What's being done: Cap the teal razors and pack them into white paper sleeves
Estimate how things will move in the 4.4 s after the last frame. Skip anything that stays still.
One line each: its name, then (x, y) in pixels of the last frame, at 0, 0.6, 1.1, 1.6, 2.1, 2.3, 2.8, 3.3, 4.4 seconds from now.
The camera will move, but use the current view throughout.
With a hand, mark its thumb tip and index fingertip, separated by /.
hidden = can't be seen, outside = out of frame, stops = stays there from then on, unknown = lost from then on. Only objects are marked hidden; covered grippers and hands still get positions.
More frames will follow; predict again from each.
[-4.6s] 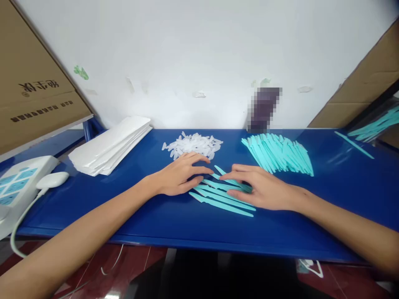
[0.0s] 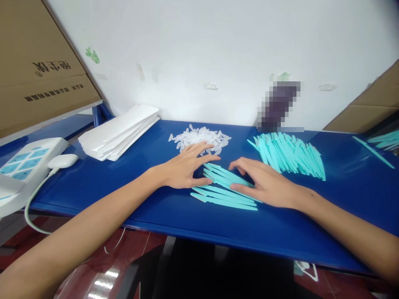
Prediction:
left hand: (212, 184)/(221, 160) (214, 182)/(222, 159) (212, 184)/(222, 161) (212, 185)/(222, 160) (211, 172)/(222, 160) (211, 170)/(221, 160) (209, 169)/(215, 169) (212, 199)/(224, 164) (216, 173)/(224, 158)
right hand: (231, 186)/(229, 173) (235, 177)/(230, 173) (233, 183)/(228, 173) (232, 179)/(229, 173) (233, 176)/(231, 173) stops

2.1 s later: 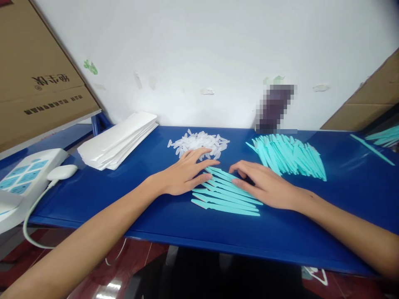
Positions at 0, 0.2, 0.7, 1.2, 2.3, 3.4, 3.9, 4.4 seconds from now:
left hand: (211, 178)/(221, 164) (211, 176)/(221, 165) (209, 175)/(215, 174) (213, 205)/(223, 169) (216, 178)/(223, 163) (213, 176)/(221, 169) (213, 175)/(220, 168) (206, 160)/(211, 155)
right hand: (233, 181)/(231, 177) (234, 178)/(231, 177) (233, 178)/(226, 174) (234, 181)/(225, 172) (235, 180)/(224, 172) (264, 158)/(270, 162) (266, 156)/(271, 160) (272, 150)/(278, 157)

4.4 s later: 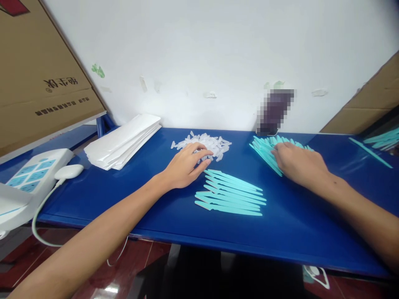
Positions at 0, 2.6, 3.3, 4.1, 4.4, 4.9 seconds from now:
teal razor: hidden (235, 174) (237, 172) (239, 169) (235, 168) (234, 161)
teal razor: hidden hidden (239, 172) (240, 168) (240, 166) (239, 159)
right hand: (273, 152)/(279, 159) (239, 168)/(241, 171) (245, 175)/(250, 179) (248, 170)/(250, 173) (248, 173)/(254, 176) (251, 163)/(254, 168)

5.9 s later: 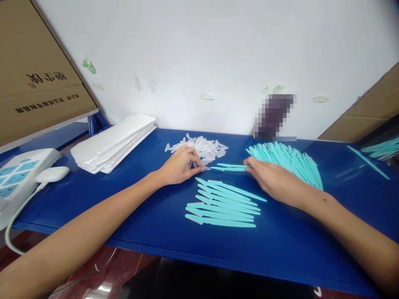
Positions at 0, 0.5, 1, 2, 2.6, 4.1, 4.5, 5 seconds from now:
teal razor: (236, 166) (228, 168) (244, 156) (238, 162) (236, 165) (232, 171) stops
teal razor: (236, 190) (236, 190) (236, 190) (236, 190) (236, 190) (232, 188) (231, 183) (235, 176)
translucent razor cap: (207, 168) (211, 173) (216, 170) (213, 170) (213, 170) (213, 170) (213, 170) hidden
translucent razor cap: hidden hidden hidden hidden (209, 155) (217, 167) stops
left hand: (206, 171)/(203, 171) (211, 173)/(208, 174) (211, 170)/(213, 166) (199, 168)/(202, 172) (205, 154)/(205, 154) (194, 167)/(204, 171) (200, 168)/(202, 171) (202, 170)/(205, 172)
right hand: (247, 172)/(250, 174) (237, 172)/(236, 174) (249, 159)/(246, 159) (244, 167)/(242, 168) (242, 168)/(240, 170) (233, 190)/(236, 188) (239, 186)/(237, 187) (242, 178)/(243, 182)

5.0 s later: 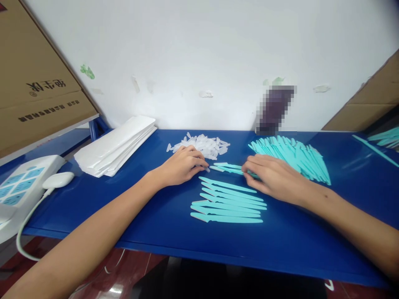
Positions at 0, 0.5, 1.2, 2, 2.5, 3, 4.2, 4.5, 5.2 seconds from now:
teal razor: (238, 172) (233, 175) (231, 173) (229, 173) (233, 177) stops
teal razor: (228, 185) (228, 185) (228, 185) (228, 185) (226, 183) (229, 182) (236, 158) (232, 161) (238, 155)
translucent razor cap: hidden hidden hidden hidden hidden (201, 167) hidden hidden (206, 155)
left hand: (205, 168)/(208, 170) (208, 171)/(209, 173) (211, 171)/(211, 174) (212, 168)/(212, 166) (194, 165)/(200, 159) (197, 165)/(199, 166) (197, 173)/(200, 173) (199, 175)/(200, 175) (208, 157)/(203, 157)
right hand: (246, 174)/(247, 177) (244, 177)/(240, 178) (247, 173)/(243, 175) (238, 175)/(238, 177) (240, 184)/(238, 185) (243, 187)/(246, 186) (250, 164)/(248, 167) (250, 163)/(247, 165) (255, 160)/(254, 163)

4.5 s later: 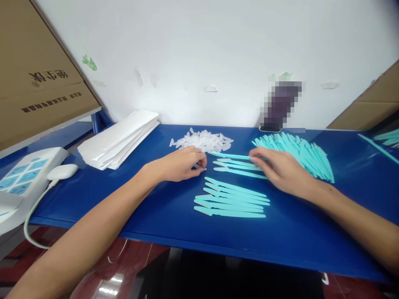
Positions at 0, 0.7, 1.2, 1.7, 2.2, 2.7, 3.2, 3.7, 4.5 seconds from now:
teal razor: (236, 156) (242, 151) (242, 151) (237, 167) stops
teal razor: (235, 187) (235, 187) (235, 187) (235, 187) (234, 185) (238, 180) (233, 170) (231, 174) (238, 178)
translucent razor cap: hidden (210, 150) (211, 144) (215, 164) hidden hidden hidden hidden hidden
translucent razor cap: hidden hidden (182, 166) (182, 166) (182, 166) (181, 168) (198, 169) (207, 174) (216, 176)
left hand: (202, 170)/(203, 170) (212, 152)/(206, 152) (209, 146)/(202, 145) (205, 147)/(201, 150) (178, 133)/(170, 136) (188, 167)/(177, 169) (194, 172)/(193, 175) (204, 175)/(203, 177) (193, 162)/(195, 157)
right hand: (253, 159)/(250, 161) (258, 156)/(257, 159) (260, 156)/(257, 157) (255, 166)/(253, 170) (244, 184)/(241, 181) (248, 186)/(252, 186) (246, 175)/(246, 175) (245, 176)/(247, 178) (245, 181)/(247, 178)

